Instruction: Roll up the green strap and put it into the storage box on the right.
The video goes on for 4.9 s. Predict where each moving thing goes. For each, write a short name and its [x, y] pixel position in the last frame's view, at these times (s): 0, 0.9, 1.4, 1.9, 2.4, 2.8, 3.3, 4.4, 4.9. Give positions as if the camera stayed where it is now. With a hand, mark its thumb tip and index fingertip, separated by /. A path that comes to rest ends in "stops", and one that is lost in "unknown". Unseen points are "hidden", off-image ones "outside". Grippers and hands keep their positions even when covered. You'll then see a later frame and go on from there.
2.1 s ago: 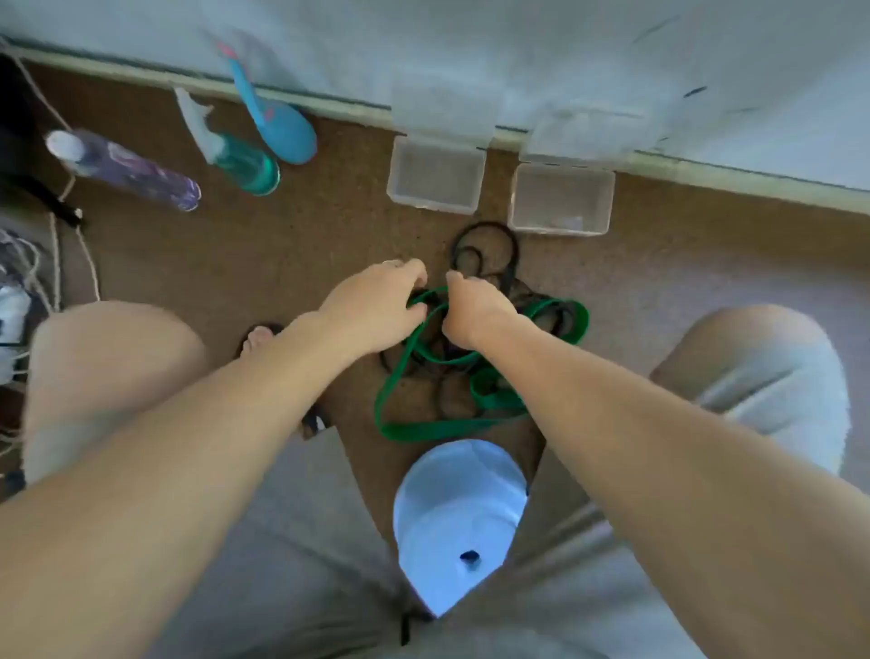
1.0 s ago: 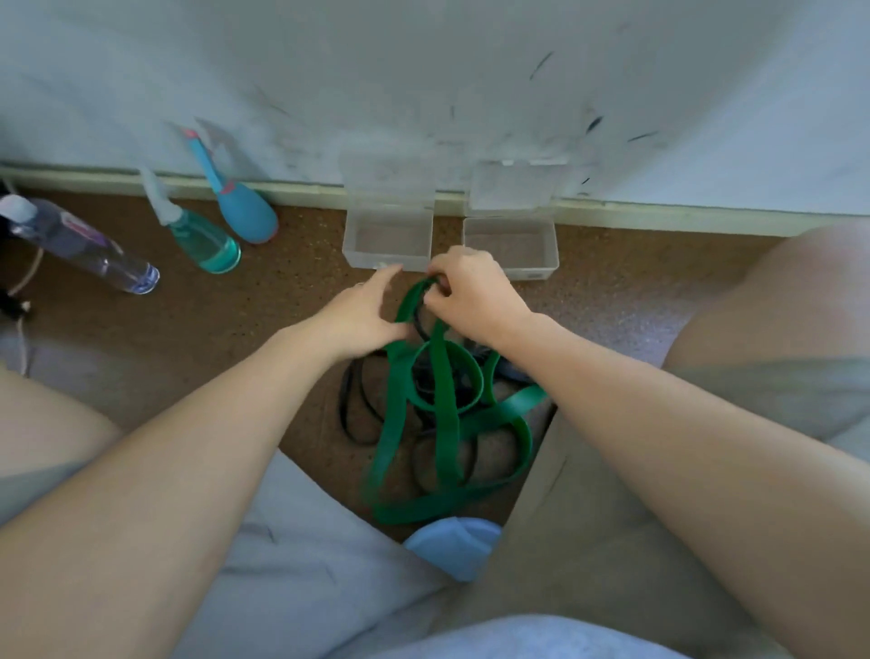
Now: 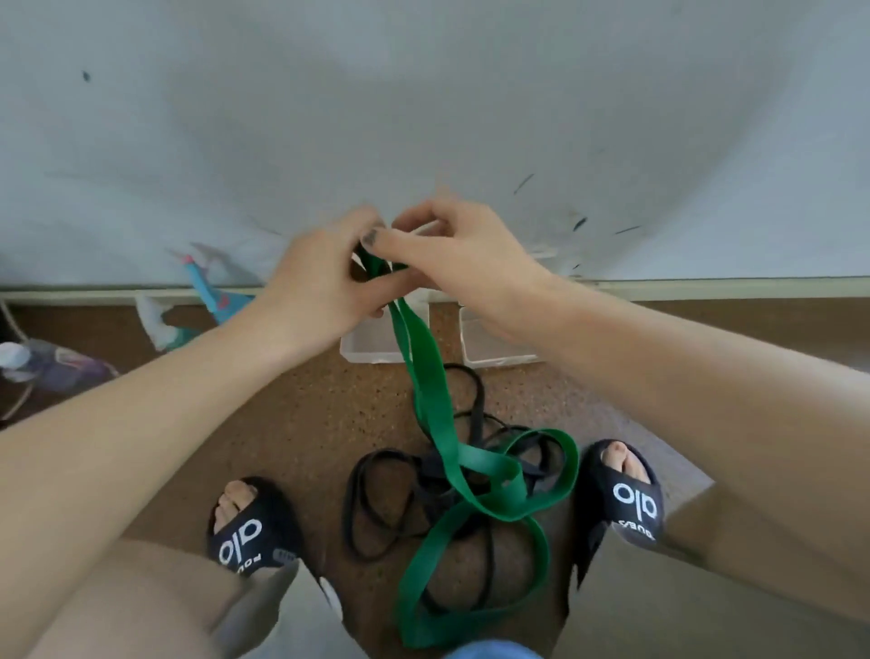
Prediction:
green elastic strap: [446, 428] [497, 453] [487, 432] [488, 408] [480, 405] [469, 383] [484, 406] [448, 401] [423, 427]
left hand: [420, 270]/[386, 262] [466, 251]/[431, 233] [457, 262]/[436, 223] [454, 242]/[437, 201] [468, 264]/[433, 224] [425, 269]/[414, 240] [470, 311]/[441, 290] [457, 338]/[459, 311] [487, 309]/[476, 269]
right hand: [369, 240]/[389, 235] [447, 179]/[439, 189] [442, 186]/[456, 170] [467, 154]/[459, 153] [498, 126]/[490, 100] [554, 139]/[538, 121] [399, 197]/[423, 256] [591, 69]/[598, 103] [467, 177]/[426, 250]

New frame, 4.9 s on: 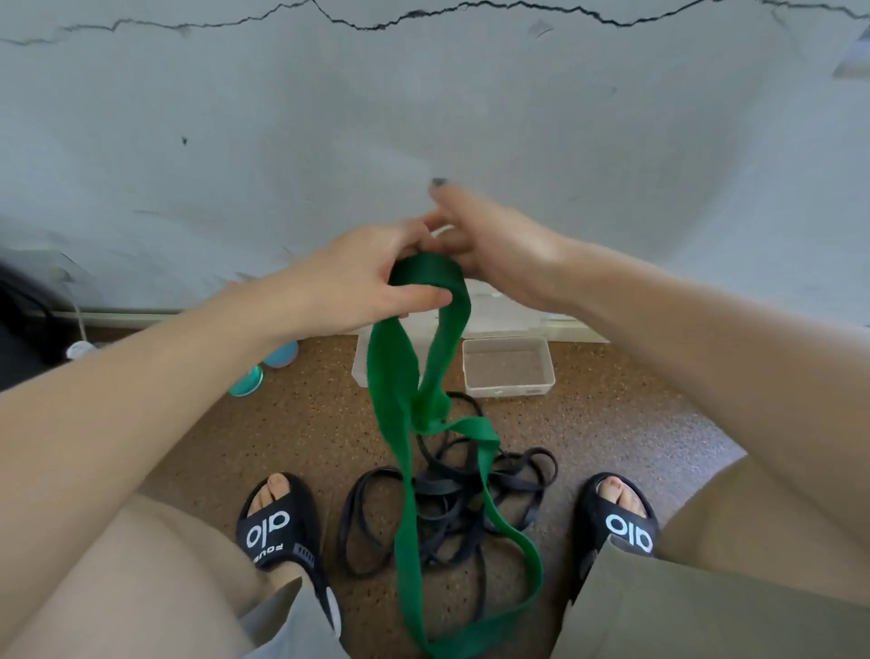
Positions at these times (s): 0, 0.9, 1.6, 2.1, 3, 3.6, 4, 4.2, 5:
green elastic strap: [397, 387] [374, 350] [382, 350] [378, 325] [422, 245] [410, 241] [436, 245] [441, 277] [437, 232]
left hand: [450, 291]/[445, 265] [431, 258]/[419, 256] [415, 316]/[398, 295] [437, 278]/[422, 267] [401, 289]/[391, 271] [399, 300]/[383, 279] [377, 292]/[379, 295] [392, 256]/[390, 270] [376, 303]/[377, 303]
right hand: [435, 193]/[407, 248] [496, 250]/[493, 271] [445, 154]/[458, 164] [429, 189]/[403, 255] [468, 227]/[482, 270] [400, 198]/[433, 226] [445, 217]/[483, 241] [424, 234]/[426, 292] [408, 212]/[433, 230]

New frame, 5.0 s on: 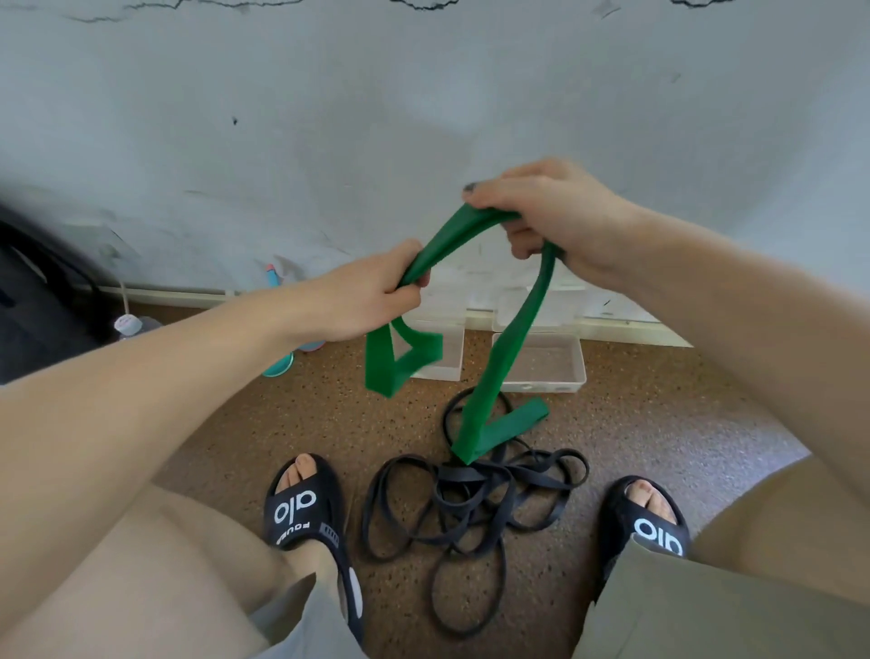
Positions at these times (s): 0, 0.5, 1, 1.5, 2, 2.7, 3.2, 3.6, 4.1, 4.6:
green elastic strap: [489, 217] [505, 287] [508, 339] [549, 307] [590, 291] [588, 312] [475, 355] [493, 382] [501, 389] [495, 402]
left hand: [421, 288]/[421, 288] [451, 269]/[440, 276] [430, 334]/[427, 290] [404, 352]/[419, 320] [380, 317]/[382, 291] [368, 316]/[353, 299] [428, 283]/[414, 242] [473, 297]/[455, 247] [473, 258]/[460, 227] [471, 276]/[468, 243]
right hand: [462, 196]/[486, 215] [489, 238]/[490, 302] [438, 282]/[468, 298] [489, 211]/[515, 220] [539, 187]/[552, 193] [535, 245]/[552, 259] [491, 281]/[493, 283] [429, 246]/[449, 271] [456, 210]/[461, 221] [452, 224]/[446, 232]

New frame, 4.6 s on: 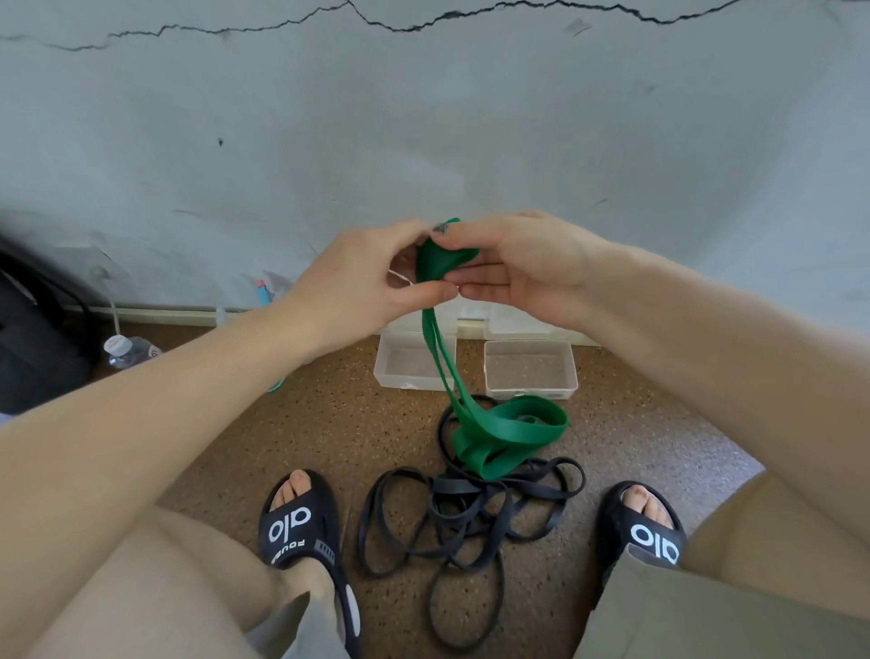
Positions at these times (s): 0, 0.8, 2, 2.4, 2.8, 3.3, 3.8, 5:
green elastic strap: [483, 414] [483, 413] [483, 396] [477, 396] [474, 396] [475, 396] [475, 403] [509, 359]
left hand: [454, 290]/[451, 258] [448, 267]/[432, 247] [455, 275]/[429, 240] [451, 272]/[440, 237] [441, 265]/[434, 239] [439, 270]/[438, 231] [437, 267]/[433, 233] [425, 295]/[420, 261]
right hand: [433, 240]/[428, 247] [432, 239]/[473, 231] [419, 258]/[429, 278] [429, 243]/[424, 258] [429, 247]/[428, 257] [433, 241]/[418, 244] [434, 239]/[426, 253] [423, 274]/[440, 302]

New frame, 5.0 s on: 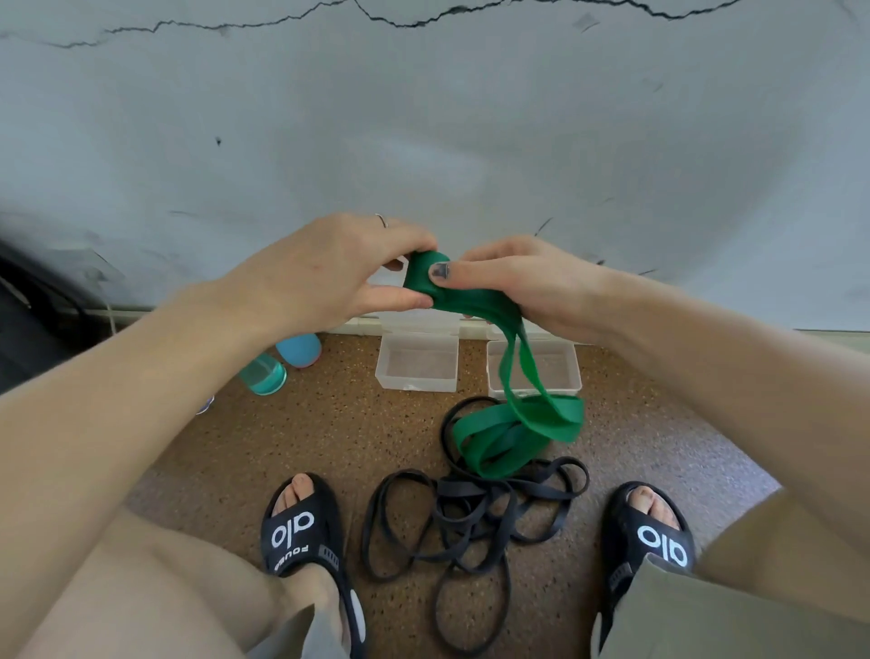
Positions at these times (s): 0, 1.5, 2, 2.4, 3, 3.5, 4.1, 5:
green elastic strap: [519, 364] [499, 368] [500, 368] [518, 370] [491, 385] [515, 374] [557, 356] [472, 356]
left hand: [433, 299]/[427, 264] [433, 209]/[433, 205] [450, 212]/[424, 225] [427, 240]/[411, 225] [455, 212]/[438, 213] [443, 241]/[425, 228] [406, 219]/[401, 204] [456, 195]/[435, 204]
right hand: [431, 277]/[447, 306] [434, 283]/[469, 240] [439, 254]/[442, 229] [437, 287]/[420, 212] [430, 268]/[449, 209] [427, 285]/[415, 243] [483, 247]/[448, 190] [434, 254]/[467, 238]

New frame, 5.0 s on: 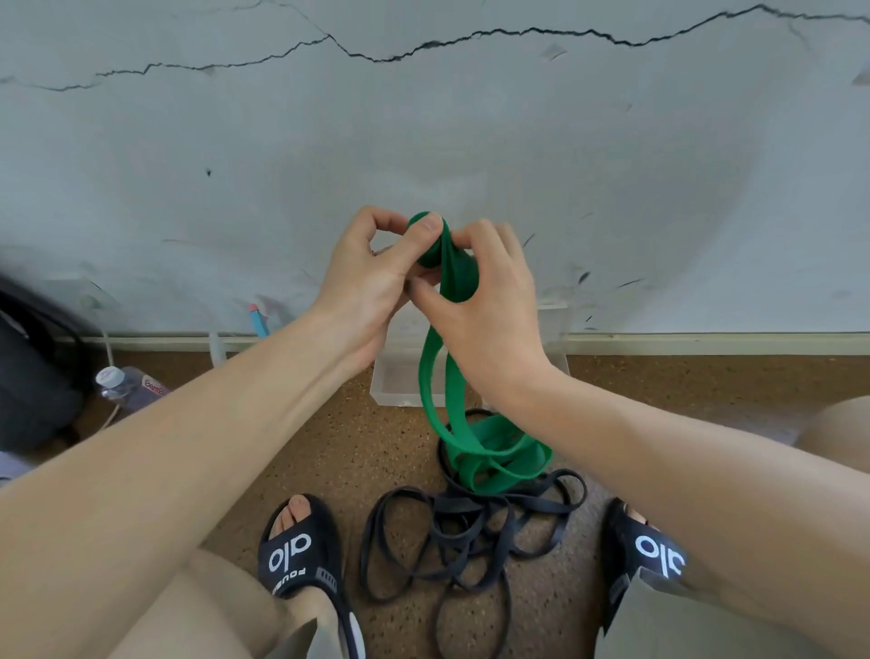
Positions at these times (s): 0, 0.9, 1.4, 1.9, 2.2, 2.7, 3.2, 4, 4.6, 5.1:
green elastic strap: [455, 374] [483, 373] [498, 408] [506, 387] [513, 367] [494, 399] [535, 351] [488, 287] [524, 344] [537, 353]
left hand: [433, 220]/[414, 228] [421, 280]/[411, 268] [436, 250]/[421, 245] [420, 283]/[408, 256] [391, 243]/[373, 220] [428, 238]/[417, 243] [422, 250]/[420, 223] [440, 29]/outside [412, 151]/[401, 148] [429, 219]/[419, 189]
right hand: [415, 276]/[446, 260] [409, 318]/[397, 268] [412, 287]/[428, 258] [415, 327]/[400, 224] [437, 300]/[416, 222] [417, 288]/[425, 250] [463, 280]/[427, 208] [468, 122]/[454, 117] [428, 223]/[413, 209] [437, 222]/[425, 247]

